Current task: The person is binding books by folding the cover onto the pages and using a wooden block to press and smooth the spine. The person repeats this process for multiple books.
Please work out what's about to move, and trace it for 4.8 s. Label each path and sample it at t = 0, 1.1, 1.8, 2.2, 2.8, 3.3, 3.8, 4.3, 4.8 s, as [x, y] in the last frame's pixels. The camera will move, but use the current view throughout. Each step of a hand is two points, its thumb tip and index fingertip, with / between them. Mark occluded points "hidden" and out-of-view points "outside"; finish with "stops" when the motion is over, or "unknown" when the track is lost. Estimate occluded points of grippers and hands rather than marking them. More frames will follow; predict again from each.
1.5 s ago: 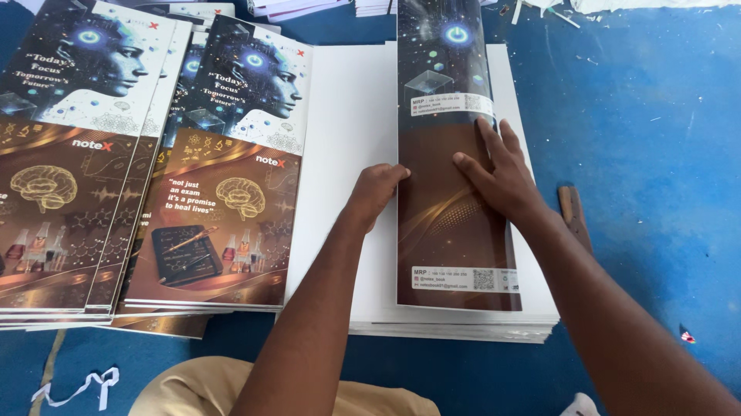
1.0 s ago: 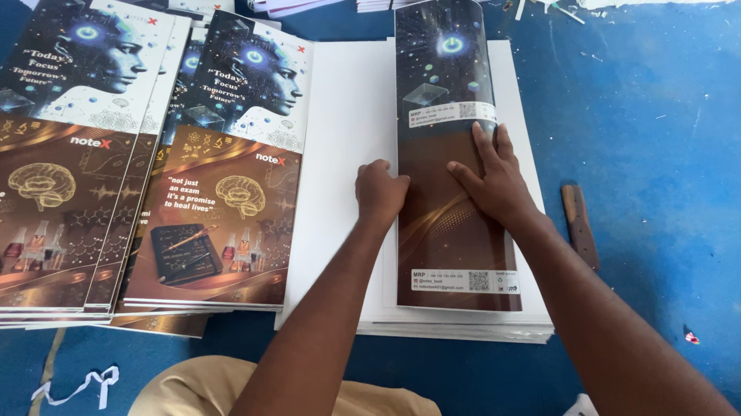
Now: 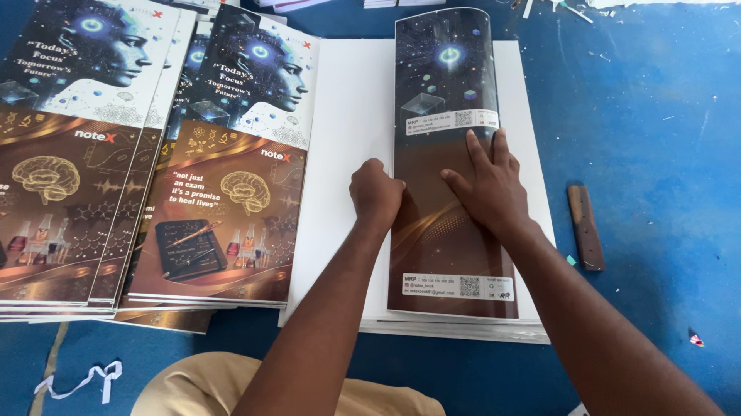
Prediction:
left hand: [402, 183]/[384, 176] [387, 180]/[384, 174] [395, 171]/[397, 158] [416, 180]/[414, 175] [428, 226]/[420, 175] [424, 226]/[439, 159] [438, 235]/[441, 154] stops
right hand: [443, 175]/[471, 132] [438, 178]/[465, 137] [440, 180]/[463, 144] [441, 179]/[463, 147] [441, 179]/[473, 144] [447, 178]/[475, 145] [460, 173]/[482, 145] [528, 164]/[530, 156] [582, 206]/[595, 214]

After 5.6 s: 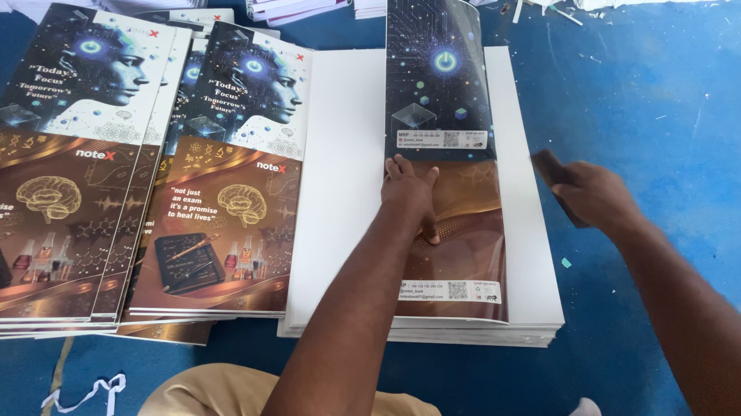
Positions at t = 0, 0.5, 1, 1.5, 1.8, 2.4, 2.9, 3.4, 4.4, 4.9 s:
dark wooden block: [563, 187] [494, 208] [501, 203] [501, 175] [498, 160] [496, 138] [492, 124] [488, 111] [486, 90] [486, 79]
right hand: [557, 190]/[562, 179] [494, 213]/[480, 191] [500, 211]/[491, 188] [503, 181]/[494, 159] [501, 166]/[494, 145] [499, 150]/[495, 126] [497, 136]/[495, 113] [494, 122]/[493, 100] [493, 104]/[494, 82] [492, 94]/[494, 71]

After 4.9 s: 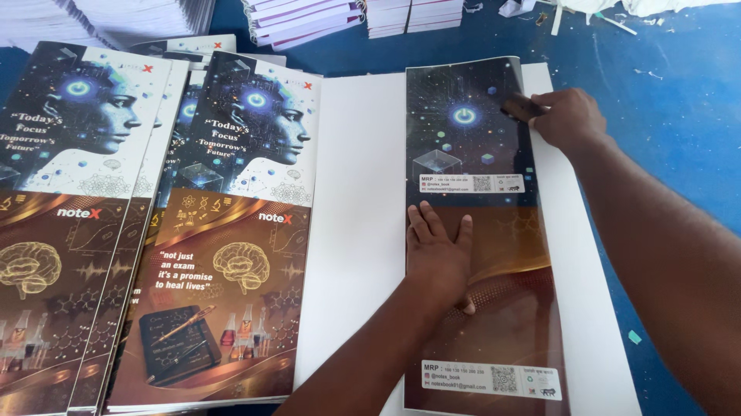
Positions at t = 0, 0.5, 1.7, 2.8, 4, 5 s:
dark wooden block: [529, 112] [528, 99] [525, 77] [518, 113] [518, 157] [522, 182]
right hand: [533, 123]/[535, 97] [531, 111]/[536, 86] [523, 89]/[533, 65] [520, 122]/[521, 100] [521, 163]/[516, 139] [528, 190]/[527, 162]

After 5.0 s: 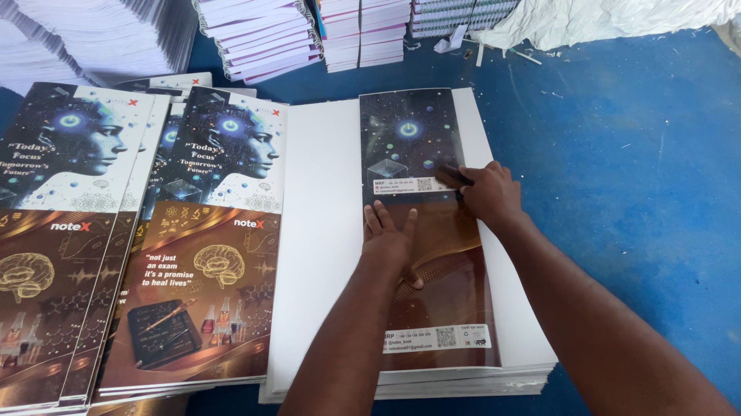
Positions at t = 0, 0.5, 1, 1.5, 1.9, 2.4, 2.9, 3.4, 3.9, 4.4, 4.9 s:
dark wooden block: [460, 183] [464, 200] [465, 212] [469, 232] [472, 243] [475, 256] [478, 268] [481, 284] [484, 304] [488, 328] [490, 345]
right hand: [464, 189]/[462, 166] [469, 203]/[463, 183] [471, 216]/[464, 196] [475, 237]/[467, 216] [479, 249]/[470, 226] [482, 260]/[472, 237] [486, 273]/[474, 251] [487, 285]/[476, 265] [489, 309]/[476, 288] [492, 329]/[479, 315] [504, 344]/[486, 328]

